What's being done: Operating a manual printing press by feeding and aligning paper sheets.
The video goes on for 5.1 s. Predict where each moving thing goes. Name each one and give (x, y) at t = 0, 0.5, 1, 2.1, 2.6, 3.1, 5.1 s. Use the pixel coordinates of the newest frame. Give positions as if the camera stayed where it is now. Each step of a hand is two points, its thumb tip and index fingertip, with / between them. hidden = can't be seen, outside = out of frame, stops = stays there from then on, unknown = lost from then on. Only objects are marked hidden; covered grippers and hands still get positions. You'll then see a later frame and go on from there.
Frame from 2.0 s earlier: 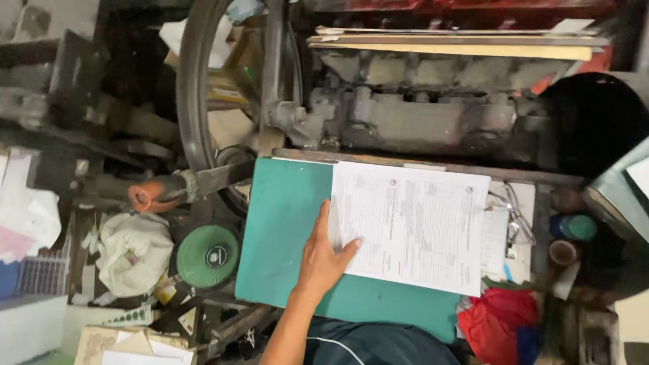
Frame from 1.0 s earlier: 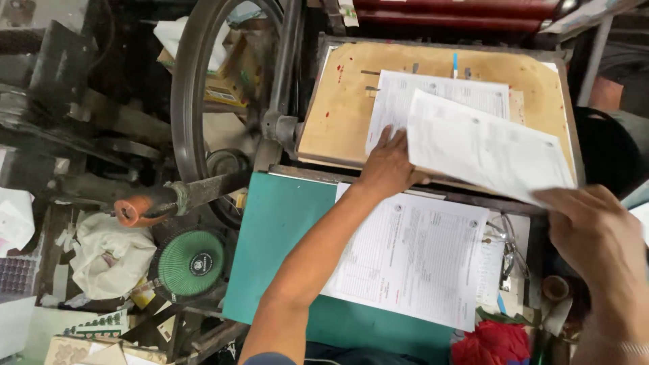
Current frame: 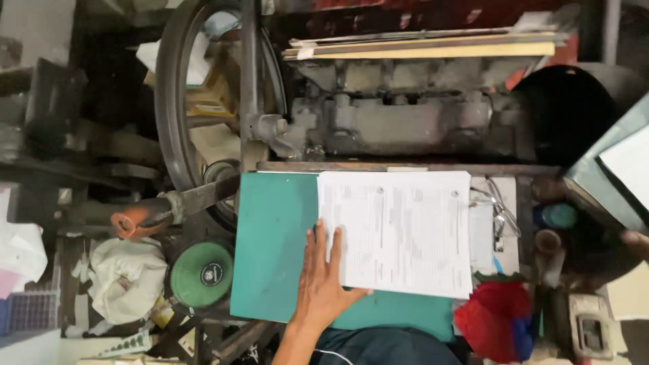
white printed form sheet: hidden hidden (413, 95) (403, 229) (403, 229) (403, 229) hidden
white printed form sheet: (631, 170) (631, 170) (549, 141) hidden hidden (417, 98) (402, 229)
white printed form sheet: hidden hidden hidden (635, 165) (635, 165) (498, 124) (414, 96)
left hand: (369, 295)/(335, 229) (350, 261)/(311, 223) (417, 153)/(398, 110) (369, 272)/(351, 242) (349, 242)/(319, 215) (415, 149)/(394, 107) (415, 150)/(397, 112)

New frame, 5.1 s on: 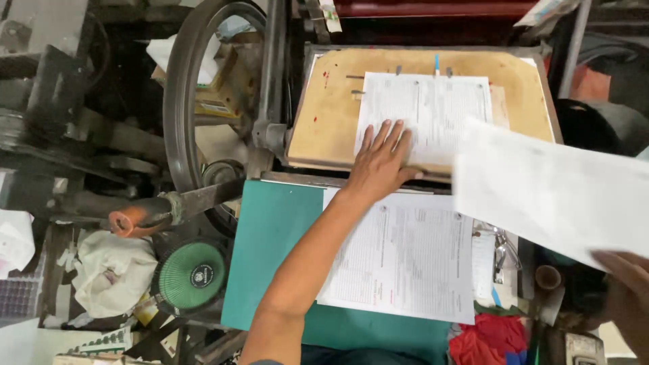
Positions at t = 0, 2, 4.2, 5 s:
white printed form sheet: (425, 120) (398, 249) hidden hidden
white printed form sheet: hidden (426, 117) (400, 249) hidden
white printed form sheet: hidden (526, 177) (426, 118) (392, 251)
left hand: (419, 175)/(405, 134) (412, 170)/(400, 130) (411, 170)/(397, 127) (355, 297)/(350, 270)

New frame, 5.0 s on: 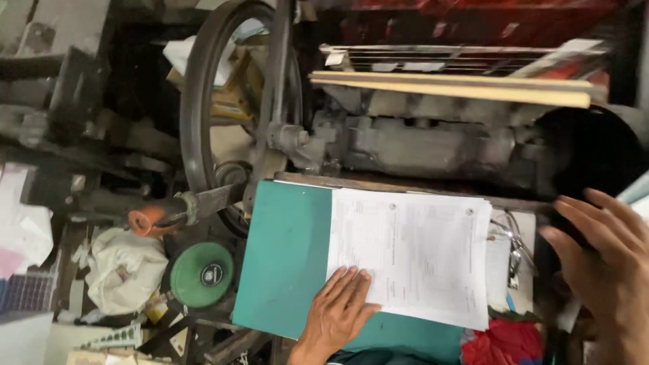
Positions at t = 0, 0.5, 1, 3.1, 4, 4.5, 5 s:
white printed form sheet: hidden hidden (441, 114) (423, 247) hidden hidden hidden
white printed form sheet: hidden outside hidden (445, 117) (409, 251) (419, 254) (419, 254)
white printed form sheet: hidden hidden hidden (586, 189) hidden hidden (446, 118)
white printed form sheet: hidden hidden hidden hidden hidden outside (579, 185)
left hand: (370, 303)/(365, 276) (378, 291)/(371, 268) (432, 177)/(421, 138) (441, 167)/(426, 130) (376, 304)/(364, 276) (374, 285)/(369, 267) (433, 179)/(422, 141)

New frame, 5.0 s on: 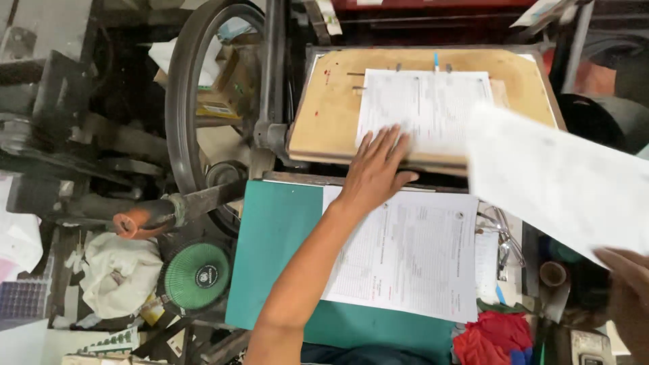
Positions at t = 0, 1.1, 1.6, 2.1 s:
white printed form sheet: (426, 113) (397, 257) (412, 248) (412, 248)
white printed form sheet: (563, 180) hidden hidden (438, 121)
left hand: (414, 176)/(402, 138) (355, 303)/(348, 274) (357, 259)/(355, 240) (420, 169)/(411, 129)
right hand: (610, 266)/(601, 255) (583, 261)/(595, 241) unknown

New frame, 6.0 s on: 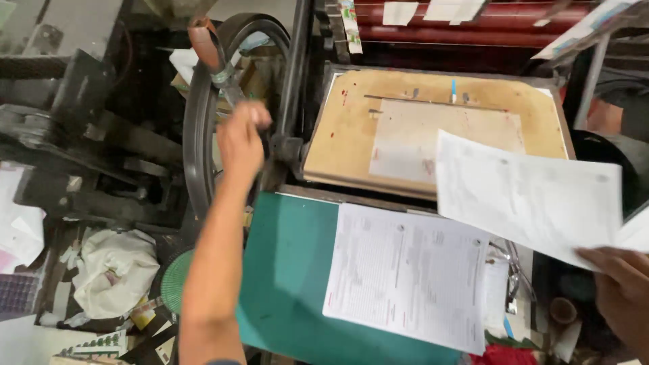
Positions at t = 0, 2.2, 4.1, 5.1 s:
press lever with orange handle: (207, 46) (157, 228) stops
white printed form sheet: (527, 198) (428, 140) (412, 293) hidden
white printed form sheet: hidden (504, 187) (449, 154) (404, 295)
white printed form sheet: hidden hidden (563, 234) (456, 126)
left hand: (250, 117)/(260, 113) (416, 196)/(409, 161) (435, 219)/(428, 182) (374, 344)/(361, 311)
right hand: (594, 261)/(583, 257) (558, 234)/(549, 232) (619, 320)/(608, 300) (537, 259)/(556, 235)

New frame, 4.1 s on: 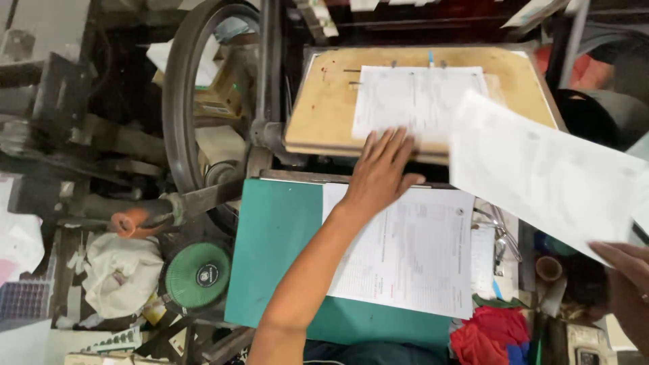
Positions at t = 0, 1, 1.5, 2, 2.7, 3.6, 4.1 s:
white printed form sheet: (420, 103) (383, 249) (410, 260) (410, 260) (410, 260) hidden hidden
white printed form sheet: (546, 174) (430, 76) (428, 81) (426, 86) (398, 194) (401, 244) (401, 244)
left hand: (417, 175)/(406, 138) (367, 302)/(352, 273) (369, 304)/(354, 273) (414, 192)/(408, 162) (349, 245)/(356, 223) (370, 295)/(359, 270) (422, 181)/(412, 148)
right hand: (603, 252)/(592, 234) (520, 201)/(538, 176) unknown

